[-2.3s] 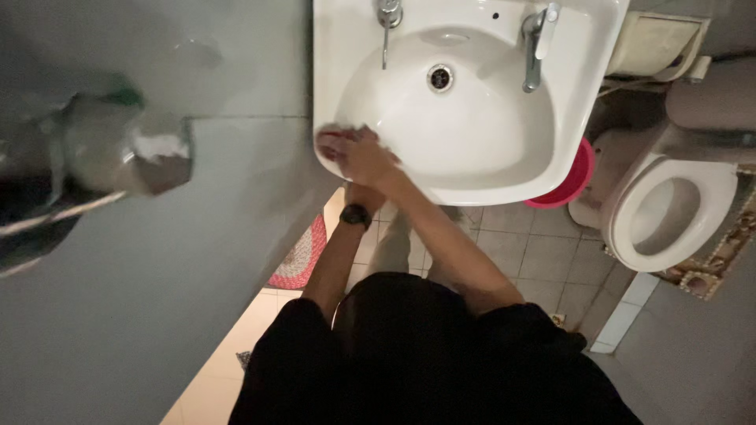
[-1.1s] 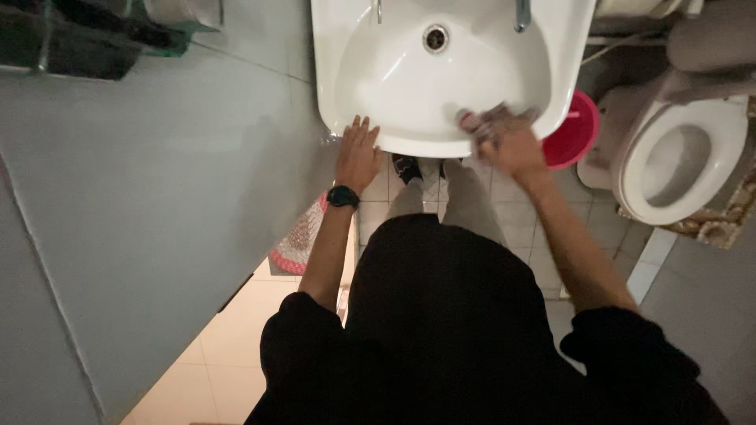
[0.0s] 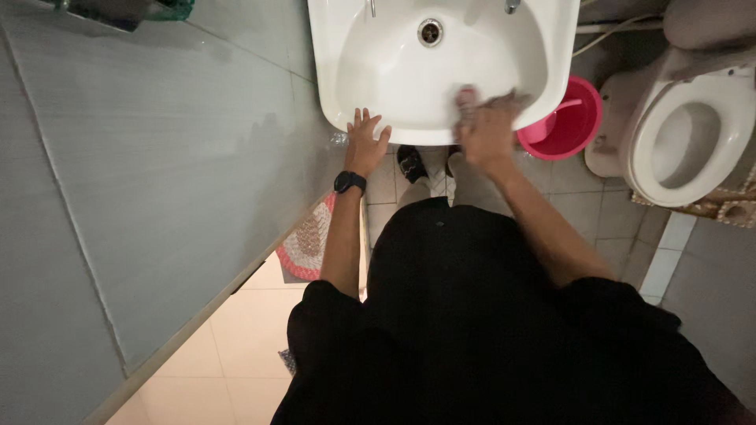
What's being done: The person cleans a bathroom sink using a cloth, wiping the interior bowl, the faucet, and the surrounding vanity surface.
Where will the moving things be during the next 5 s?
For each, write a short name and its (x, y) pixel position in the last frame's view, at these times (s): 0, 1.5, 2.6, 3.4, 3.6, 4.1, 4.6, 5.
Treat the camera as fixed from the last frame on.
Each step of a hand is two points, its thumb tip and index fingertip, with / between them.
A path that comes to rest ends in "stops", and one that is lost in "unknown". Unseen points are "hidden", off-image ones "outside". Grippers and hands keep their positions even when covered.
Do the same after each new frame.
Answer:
gray and red striped cloth: (484, 110) (522, 99) (518, 91) (461, 104) (446, 107) (402, 111) (382, 111) (402, 112)
left hand: (388, 128)/(378, 117) (477, 136)/(472, 116) (522, 109)/(518, 80) (478, 118)/(474, 97) (459, 125)/(456, 106) (406, 131)/(409, 112) (376, 132)/(383, 114) (396, 134)/(401, 109)
right hand: (456, 109)/(474, 121) (528, 122)/(524, 93) (547, 101)/(535, 79) (484, 126)/(486, 104) (464, 132)/(464, 105) (414, 141)/(420, 121) (385, 139)/(393, 118) (410, 137)/(412, 112)

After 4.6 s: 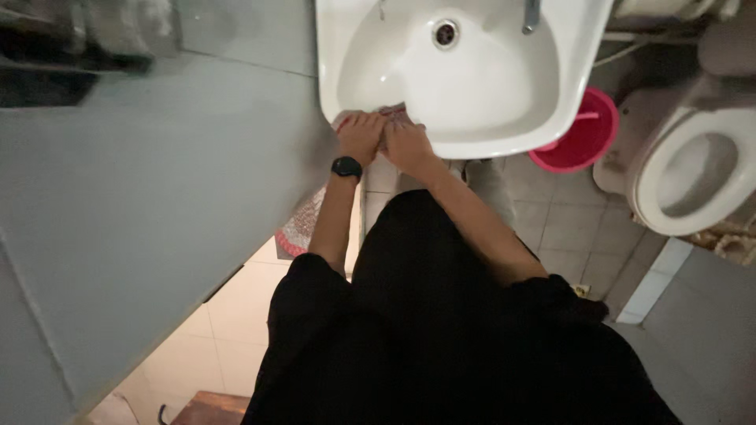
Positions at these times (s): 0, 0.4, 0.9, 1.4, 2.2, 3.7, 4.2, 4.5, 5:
gray and red striped cloth: (380, 118) (401, 122) (514, 135) (590, 93) (604, 40) (599, 32) outside outside (599, 48)
left hand: (374, 139)/(381, 121) (393, 143)/(401, 117) (505, 158)/(502, 133) (570, 138)/(570, 105) (582, 94)/(591, 58) (583, 85)/(591, 49) outside (594, 6)/outside (582, 100)/(588, 65)
right hand: (381, 148)/(391, 127) (407, 149)/(411, 123) (525, 152)/(524, 130) (603, 135)/(603, 105) (607, 94)/(619, 58) (602, 93)/(619, 45) (619, 10)/outside (613, 20)/outside (602, 106)/(619, 58)

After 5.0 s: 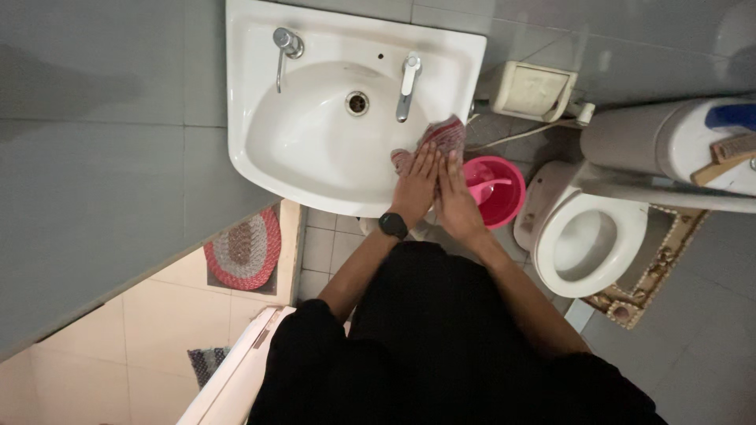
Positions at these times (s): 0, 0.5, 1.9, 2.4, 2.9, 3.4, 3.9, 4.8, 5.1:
gray and red striped cloth: (437, 142) (449, 53) (405, 112) (395, 107) (388, 61) (387, 31) (384, 49) (397, 72) (403, 89)
left hand: (433, 182)/(437, 152) (433, 115)/(434, 84) (384, 116)/(383, 55) (380, 114)/(379, 55) (381, 121)/(381, 68) (359, 99)/(356, 49) (356, 92)/(365, 57) (369, 103)/(382, 67) (380, 100)/(381, 68)
right hand: (436, 193)/(444, 155) (439, 98)/(454, 55) (412, 90)/(404, 97) (409, 88)/(404, 98) (370, 78)/(373, 62) (377, 55)/(377, 38) (370, 75)/(373, 60) (388, 90)/(406, 76) (390, 87)/(407, 82)

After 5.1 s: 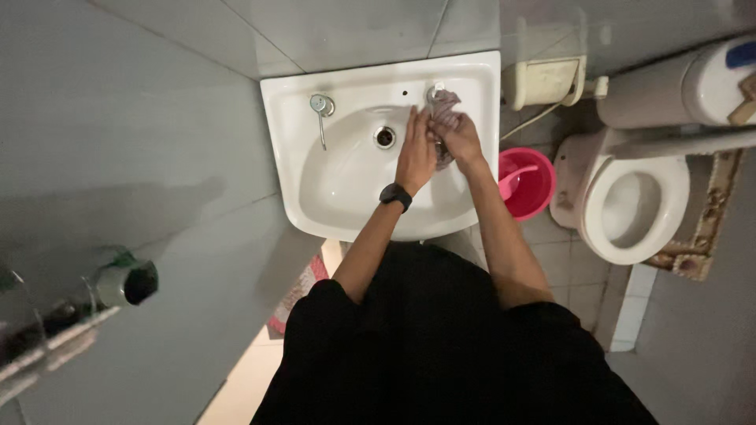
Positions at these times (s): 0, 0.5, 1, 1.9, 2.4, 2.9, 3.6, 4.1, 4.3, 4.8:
gray and red striped cloth: (443, 120) (454, 127) (456, 139) (455, 133) (450, 127) (456, 132) (453, 145) (456, 135) (463, 122) (447, 118)
left hand: (428, 136)/(424, 108) (433, 136)/(419, 121) (443, 143)/(439, 143) (437, 127)/(440, 115) (432, 119)/(431, 109) (435, 137)/(440, 128) (436, 159)/(422, 136) (467, 159)/(442, 127) (462, 148)/(436, 117) (444, 131)/(431, 113)
right hand: (432, 122)/(444, 113) (449, 124)/(442, 123) (457, 124)/(449, 122) (471, 136)/(458, 115) (468, 133)/(452, 115) (469, 137)/(462, 121) (462, 159)/(461, 137) (469, 146)/(466, 133) (470, 125)/(469, 111) (449, 112)/(459, 102)

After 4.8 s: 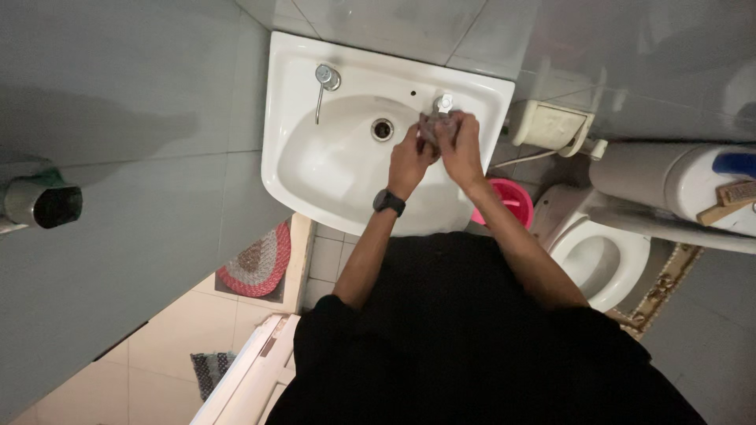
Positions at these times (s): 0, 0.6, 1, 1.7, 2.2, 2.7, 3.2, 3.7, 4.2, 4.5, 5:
gray and red striped cloth: (437, 129) (452, 112) (445, 108) (455, 87) (458, 79) (451, 112) (504, 87) (468, 80) (469, 138) (473, 110) (450, 175)
left hand: (431, 141)/(424, 120) (434, 137)/(429, 116) (433, 128)/(431, 117) (440, 103)/(440, 78) (452, 87)/(445, 76) (435, 125)/(433, 105) (437, 125)/(429, 96) (448, 104)/(441, 90) (440, 105)/(441, 93) (441, 125)/(436, 112) (420, 151)/(417, 153)
right hand: (441, 124)/(453, 117) (449, 135)/(465, 113) (448, 123)/(459, 101) (456, 98)/(461, 87) (456, 91)/(460, 88) (461, 120)/(462, 118) (508, 100)/(527, 91) (466, 109)/(459, 81) (449, 163)/(459, 135) (459, 138)/(461, 111) (443, 201)/(438, 187)

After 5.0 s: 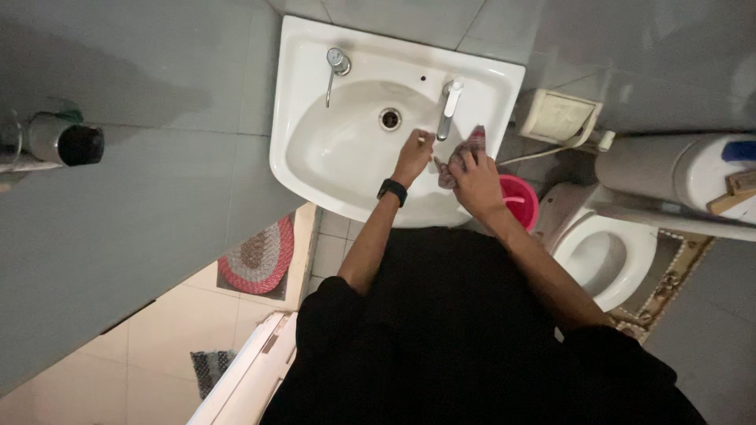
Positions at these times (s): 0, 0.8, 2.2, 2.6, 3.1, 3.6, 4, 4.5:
gray and red striped cloth: (464, 157) (367, 195) (368, 171) (400, 155) (387, 196) (389, 200) (403, 196) (432, 177)
left hand: (433, 135)/(431, 138) (369, 179)/(367, 169) (360, 181)/(358, 157) (362, 183)/(364, 157) (377, 205)/(371, 203) (387, 216)/(383, 202) (405, 224)/(405, 209) (437, 208)/(444, 190)
right hand: (457, 183)/(452, 169) (363, 209)/(377, 178) (375, 185)/(382, 178) (398, 185)/(392, 168) (402, 207)/(409, 204) (456, 187)/(475, 185) (468, 176)/(457, 183) (479, 178)/(468, 179)

